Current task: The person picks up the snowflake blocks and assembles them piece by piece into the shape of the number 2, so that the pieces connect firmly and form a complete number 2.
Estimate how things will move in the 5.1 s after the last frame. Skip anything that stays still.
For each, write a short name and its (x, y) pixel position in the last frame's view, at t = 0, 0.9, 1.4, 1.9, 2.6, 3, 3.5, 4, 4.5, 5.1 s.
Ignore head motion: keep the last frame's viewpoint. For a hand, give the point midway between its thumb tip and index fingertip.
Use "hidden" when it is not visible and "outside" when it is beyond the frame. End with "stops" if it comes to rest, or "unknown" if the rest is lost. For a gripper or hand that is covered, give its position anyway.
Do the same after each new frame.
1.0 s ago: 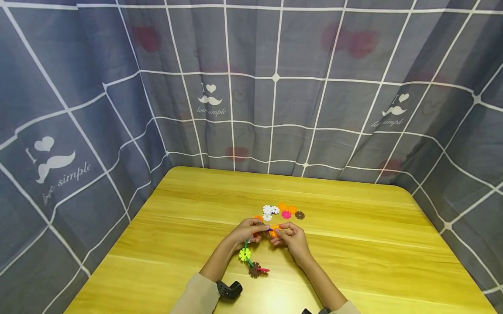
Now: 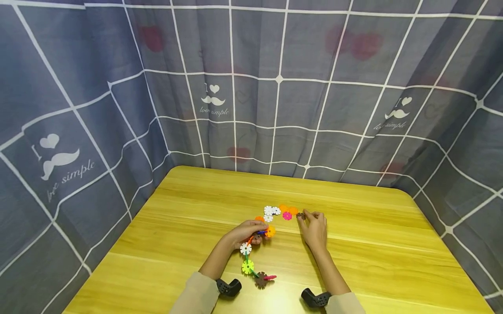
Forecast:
multicolored snowflake block chain: (245, 249) (245, 250) (244, 250) (243, 251) (244, 250) (243, 250) (248, 241) (244, 243) (248, 238) (238, 252)
brown snowflake block: (301, 215) (278, 232) (277, 233) (276, 234) (274, 234) (274, 235) (279, 228) (278, 231) (282, 228) (271, 235)
right hand: (301, 216) (280, 235) (278, 237) (276, 239) (274, 239) (273, 240) (280, 230) (278, 234) (281, 232) (270, 239)

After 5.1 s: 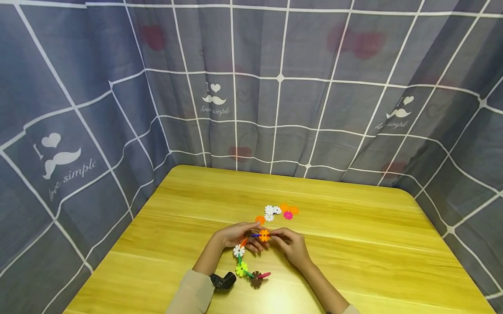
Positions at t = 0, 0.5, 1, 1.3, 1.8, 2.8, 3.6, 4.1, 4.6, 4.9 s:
multicolored snowflake block chain: (239, 251) (234, 259) (233, 260) (233, 259) (233, 259) (234, 264) (235, 269) stops
orange snowflake block: (264, 235) (257, 239) (255, 240) (256, 239) (255, 242) (256, 243) (253, 244) stops
brown snowflake block: (272, 235) (263, 236) (263, 237) (263, 238) (264, 240) (263, 239) (260, 239) (261, 238) (262, 242) (261, 245)
orange snowflake block: (260, 220) (260, 220) (266, 227) (274, 233) (272, 237) (269, 234) (266, 235) (268, 234) (270, 239) (269, 242)
white snowflake block: (277, 210) (277, 210) (277, 210) (277, 210) (277, 210) (277, 210) (278, 211) (280, 232) (279, 236) (276, 238)
left hand: (263, 232) (260, 236) (262, 240) (263, 241) (263, 243) (265, 240) (265, 237) (266, 236) (268, 241) (267, 244)
right hand: (271, 239) (260, 219) (264, 227) (273, 233) (272, 237) (270, 231) (280, 215) (280, 236) (277, 240) (276, 243)

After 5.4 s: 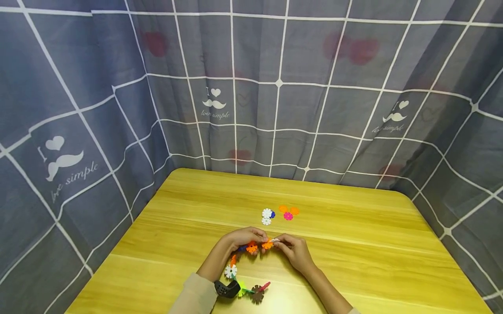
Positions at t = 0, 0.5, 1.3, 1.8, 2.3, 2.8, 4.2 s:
multicolored snowflake block chain: (230, 272) (232, 272) (233, 277) (235, 276) (235, 275) (233, 275) (246, 221)
orange snowflake block: (251, 249) (252, 247) (250, 249) (251, 247) (251, 245) (250, 247) (271, 220)
brown snowflake block: (259, 247) (259, 244) (257, 246) (258, 242) (258, 242) (258, 244) (278, 224)
orange snowflake block: (267, 245) (266, 241) (264, 242) (265, 238) (265, 238) (265, 241) (283, 228)
white snowflake block: (275, 240) (274, 236) (271, 237) (271, 233) (271, 232) (273, 236) (289, 232)
pink snowflake block: (288, 215) (288, 215) (288, 216) (286, 224) (289, 227) (282, 234) (296, 239)
left hand: (266, 246) (267, 237) (272, 239) (270, 236) (270, 235) (271, 239) (248, 226)
right hand: (273, 246) (277, 241) (286, 223) (282, 225) (285, 228) (281, 235) (296, 239)

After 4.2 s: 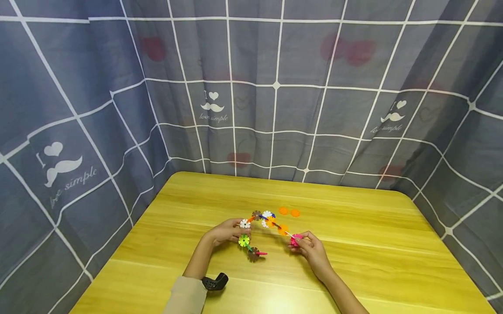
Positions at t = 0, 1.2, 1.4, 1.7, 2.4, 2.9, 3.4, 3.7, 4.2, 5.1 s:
multicolored snowflake block chain: (245, 224) (237, 213) (241, 215) (260, 216) (280, 217) (286, 218) (301, 216) (286, 208) (281, 207) (277, 206)
orange snowflake block: (271, 222) (255, 233) (259, 235) (276, 238) (291, 238) (294, 240) (296, 239) (287, 231) (286, 229) (283, 226)
brown snowflake block: (277, 226) (258, 241) (262, 243) (278, 247) (292, 246) (293, 247) (292, 245) (285, 237) (285, 234) (282, 232)
orange snowflake block: (283, 230) (259, 249) (263, 251) (279, 255) (290, 252) (291, 254) (288, 250) (283, 243) (283, 239) (281, 238)
white snowflake block: (289, 235) (261, 258) (264, 261) (280, 264) (290, 260) (289, 260) (283, 255) (281, 249) (282, 246) (280, 243)
pink snowflake block: (296, 241) (263, 267) (266, 270) (281, 273) (289, 269) (288, 266) (279, 260) (278, 257) (281, 252) (280, 250)
white snowflake block: (267, 215) hidden hidden hidden (328, 245) (331, 247) (310, 251) (303, 251) (292, 251) (289, 251)
blue snowflake block: (273, 215) hidden hidden hidden hidden (339, 250) stops
orange snowflake block: (284, 210) (269, 208) (294, 209) (340, 226) (331, 236) stops
orange snowflake block: (296, 213) (283, 211) (308, 215) (357, 234) hidden hidden (343, 242) stops
left hand: (248, 229) (234, 218) (239, 220) (258, 220) (278, 213) (289, 264) (278, 261) (276, 257) (278, 253) (277, 252)
right hand: (296, 241) (262, 214) (287, 215) (331, 230) (325, 243) (330, 251) (310, 251) (300, 256) (291, 255) (288, 257)

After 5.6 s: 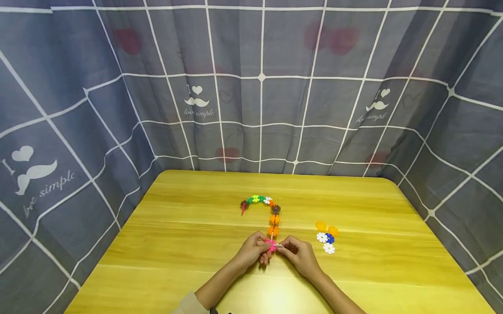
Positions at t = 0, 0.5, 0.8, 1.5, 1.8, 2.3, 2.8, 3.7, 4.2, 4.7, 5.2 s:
multicolored snowflake block chain: (267, 201) (271, 201) (272, 202) (271, 201) (273, 202) (270, 201) (277, 203) (283, 204) stops
white snowflake block: (322, 237) (322, 237) (322, 237) (322, 237) (322, 237) (322, 237) (322, 237) (322, 237) (321, 237) (316, 236) (281, 241)
right hand: (278, 251) (274, 251) (275, 252) (277, 252) (277, 252) (279, 244) (278, 244) (287, 245) (322, 241) (314, 240) (280, 240)

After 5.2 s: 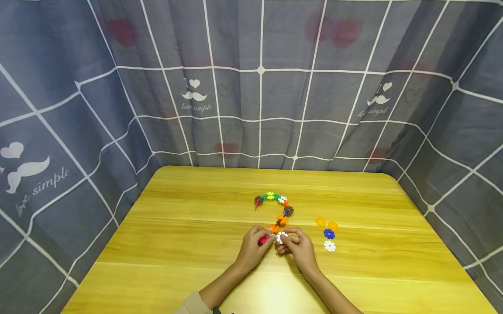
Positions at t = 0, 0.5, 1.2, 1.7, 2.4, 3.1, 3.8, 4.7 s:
blue snowflake block: (329, 234) (329, 234) (329, 234) (329, 234) (329, 234) (329, 234) (293, 237) (290, 241)
left hand: (273, 240) (272, 241) (274, 239) (270, 242) (268, 243) (290, 243) (288, 244) (288, 248)
right hand: (280, 236) (279, 238) (284, 236) (285, 237) (306, 232) (329, 237) (294, 241) (290, 244)

